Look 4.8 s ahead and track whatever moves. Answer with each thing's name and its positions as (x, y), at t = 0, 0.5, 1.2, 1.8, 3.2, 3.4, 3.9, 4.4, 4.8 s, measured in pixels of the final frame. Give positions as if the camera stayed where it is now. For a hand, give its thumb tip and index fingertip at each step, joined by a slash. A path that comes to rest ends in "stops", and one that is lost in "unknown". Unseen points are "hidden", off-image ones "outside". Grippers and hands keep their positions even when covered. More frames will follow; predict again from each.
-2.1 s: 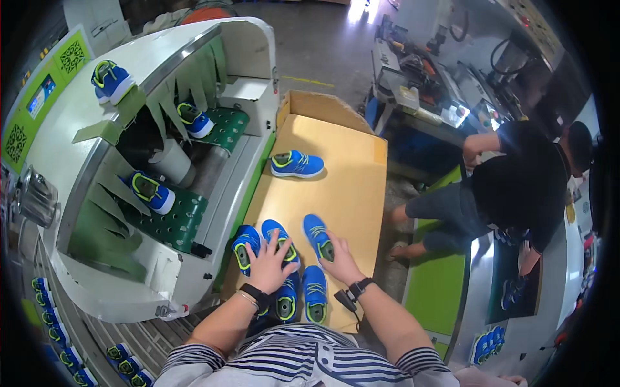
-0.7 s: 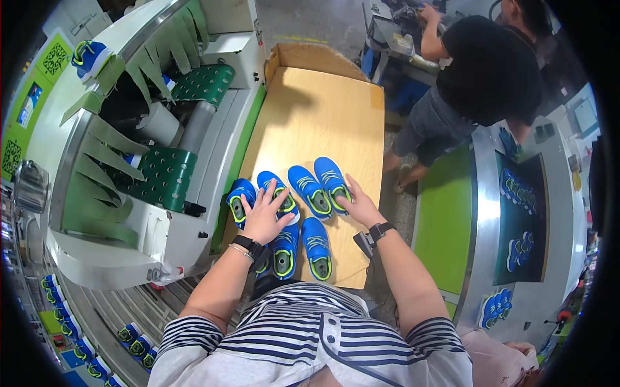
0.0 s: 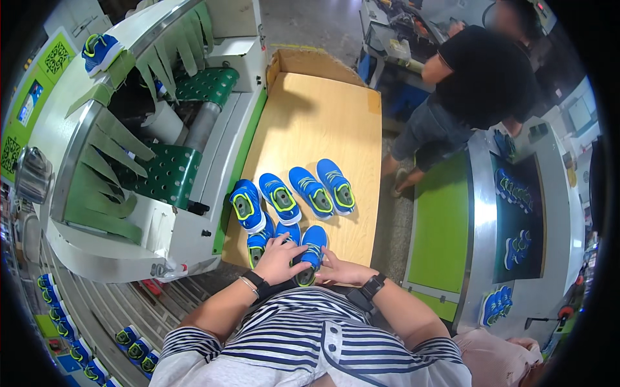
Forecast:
blue sneaker with lime trim: (336, 186) (336, 186) (336, 186) (336, 186) (198, 67) (182, 76) stops
blue sneaker with lime trim: hidden (297, 91) (297, 91) (333, 118) (142, 139) stops
blue sneaker with lime trim: hidden hidden hidden hidden hidden (417, 83) (417, 83) (307, 86) (326, 142)
left hand: (307, 266)/(307, 247) (287, 261)/(277, 243) (288, 250)/(277, 238) (279, 233)/(271, 219) (262, 223)/(245, 202) (266, 238)/(253, 216) (263, 239)/(254, 219) (262, 240)/(250, 223) (258, 238)/(247, 220)
right hand: (315, 275)/(325, 249) (350, 212)/(361, 195) (341, 157)/(344, 139) (341, 166)/(348, 159) (223, 79)/(208, 55) (221, 111)/(205, 96) (312, 116)/(320, 101) (310, 116)/(321, 92) (330, 167)/(339, 148)

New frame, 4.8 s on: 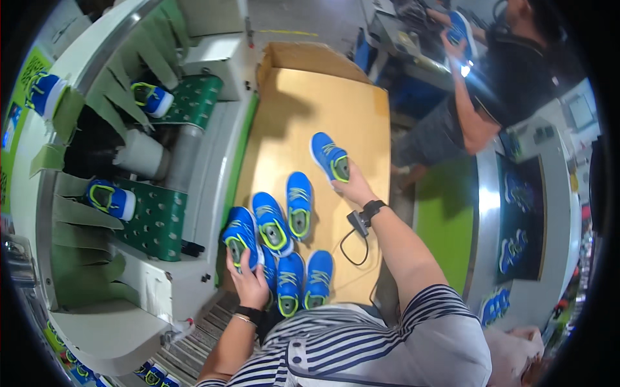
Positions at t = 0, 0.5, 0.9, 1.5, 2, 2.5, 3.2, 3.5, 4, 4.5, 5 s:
blue sneaker with lime trim: (298, 205) (298, 205) (300, 200) (163, 99) (153, 100) (153, 100) (153, 100) (153, 100) hidden hidden hidden
blue sneaker with lime trim: (330, 159) (257, 249) (133, 248) (118, 226) (118, 226) (118, 226) (118, 226) (118, 226) (118, 226) hidden hidden
blue sneaker with lime trim: hidden hidden hidden (342, 84) (303, 118) (302, 147) (297, 212) stops
left hand: (259, 267)/(246, 251) (255, 264)/(269, 227) (147, 241)/(173, 205) (269, 248)/(253, 226) (274, 260)/(263, 241) (275, 259)/(263, 238) (267, 257)/(256, 231) (264, 256)/(254, 230) (264, 257)/(254, 230) (265, 259)/(254, 231) (270, 259)/(257, 232)
right hand: (333, 182)/(342, 159) (310, 265)/(312, 210) (292, 219)/(311, 183) (195, 105)/(179, 69) (303, 148)/(309, 128) (300, 163)/(307, 136) (354, 247)/(363, 215) (350, 268)/(361, 227) (348, 255)/(359, 225) (358, 247)/(358, 232) (354, 243)/(360, 231)

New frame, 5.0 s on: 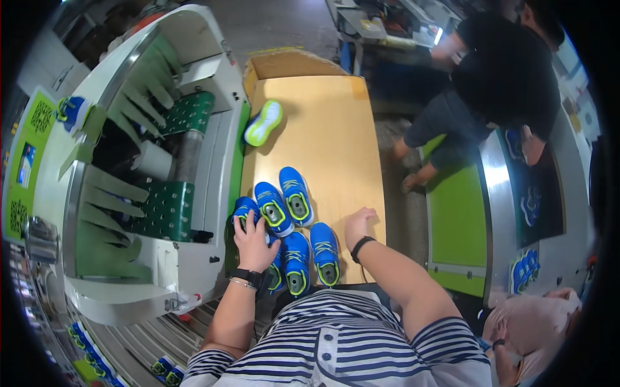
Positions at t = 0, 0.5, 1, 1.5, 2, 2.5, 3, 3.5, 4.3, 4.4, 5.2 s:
blue sneaker with lime trim: (295, 195) (295, 195) (295, 195) (295, 195) (295, 195) (275, 158) (160, 118) stops
blue sneaker with lime trim: (263, 123) (263, 123) (257, 125) (292, 130) (203, 176) (162, 204) (139, 205) stops
blue sneaker with lime trim: hidden hidden hidden hidden hidden (282, 113) (282, 113) (325, 134) (304, 195) stops
left hand: (277, 244)/(262, 219) (280, 243)/(264, 220) (283, 244)/(266, 221) (285, 245)/(266, 221) (197, 199)/(228, 173) (164, 230)/(189, 197) (202, 246)/(220, 226) (246, 248)/(241, 233) (257, 211)/(252, 204) (243, 207)/(241, 200) (226, 251)/(226, 223)
right hand: (360, 224)/(364, 212) (362, 226)/(364, 215) (270, 152)/(254, 138) (289, 141)/(309, 123) (294, 192)/(304, 164) (289, 165)/(291, 132) (231, 132)/(224, 106) (321, 151)/(340, 128) (374, 257)/(366, 212) (370, 261)/(366, 213) unknown

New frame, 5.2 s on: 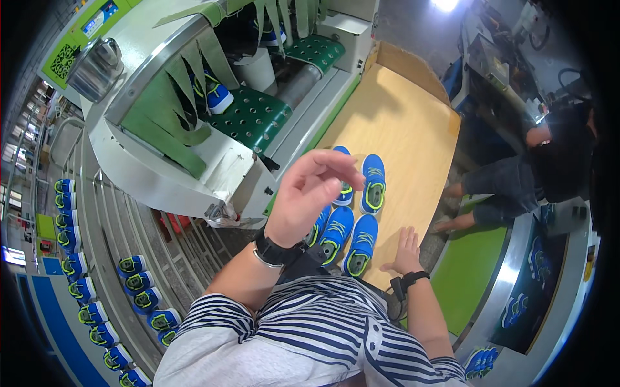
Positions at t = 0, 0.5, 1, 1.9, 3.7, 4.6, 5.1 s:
blue sneaker with lime trim: hidden (384, 89) (384, 89) (384, 89) (362, 105) (413, 190) (413, 191)
blue sneaker with lime trim: hidden hidden hidden hidden (394, 81) (372, 88) (407, 110)
left hand: (340, 187)/(352, 162) (384, 249)/(401, 239) (337, 182)/(352, 189) (138, 151)/(141, 190) (367, 123)/(349, 128) (379, 98)/(368, 105) (409, 129)/(400, 95)

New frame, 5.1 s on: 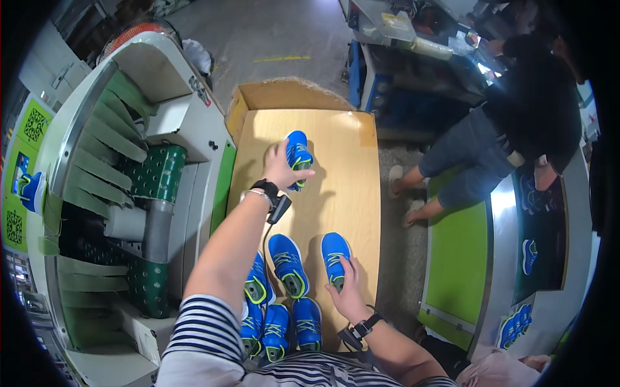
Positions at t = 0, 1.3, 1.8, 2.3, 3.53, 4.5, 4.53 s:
blue sneaker with lime trim: (289, 265) (289, 265) (289, 265) (289, 265) (289, 265) (171, 214) (151, 201)
blue sneaker with lime trim: (336, 259) (112, 188) (112, 188) (112, 188) (112, 188) hidden hidden
blue sneaker with lime trim: (296, 158) (107, 285) (107, 285) (107, 285) (107, 285) hidden hidden
blue sneaker with lime trim: hidden (238, 161) (238, 161) (238, 161) (314, 288) (83, 325) (83, 325)
left hand: (311, 176)/(284, 140) (244, 311)/(230, 291) (256, 282)/(241, 267) (258, 287)/(243, 271) (260, 285)/(238, 263) (180, 299)/(193, 274) (201, 299)/(203, 275)
right hand: (328, 288)/(344, 259) (277, 257)/(264, 235) (353, 307)/(356, 283) (260, 185)/(250, 156) (358, 257)/(359, 233) (207, 234)/(204, 184) (189, 221)/(179, 176)

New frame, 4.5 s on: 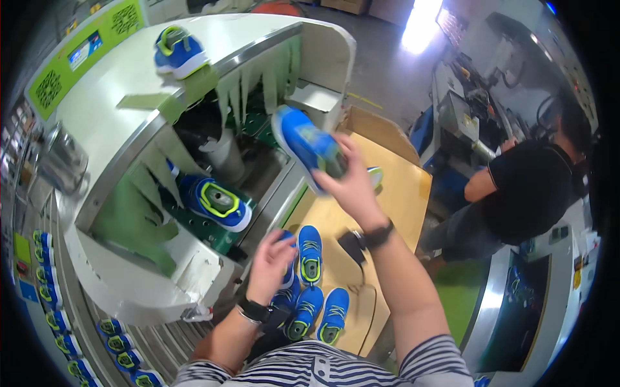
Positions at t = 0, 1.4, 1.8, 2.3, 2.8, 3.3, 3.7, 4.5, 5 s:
blue sneaker with lime trim: (286, 261) (286, 261) (286, 261) (286, 261) (286, 261) (286, 261) (286, 261) (284, 244) (337, 224)
blue sneaker with lime trim: (310, 255) (310, 255) (309, 249) (296, 132) (257, 118) stops
blue sneaker with lime trim: (310, 147) (246, 119) (246, 119) hidden hidden hidden hidden hidden hidden
blue sneaker with lime trim: (374, 178) (337, 275) (246, 226) (227, 204) (208, 188) stops
blue sneaker with lime trim: hidden hidden hidden hidden (447, 191) (447, 191) (324, 250) (248, 248) (231, 213)
left hand: (282, 249)/(282, 232) (306, 263)/(340, 282) (235, 240)/(269, 223) (227, 229)/(260, 214) (296, 264)/(292, 244) (287, 265)/(291, 248) (295, 261)/(293, 243) (227, 260)/(273, 248) (232, 232)/(258, 219)
right hand: (321, 180)/(336, 145) (356, 272)/(369, 244) (306, 270)/(319, 240) (312, 150)/(318, 127) (348, 242)/(347, 230) (353, 214)/(361, 202) (318, 251)/(332, 237) (265, 260)/(295, 236) (344, 232)/(347, 214)

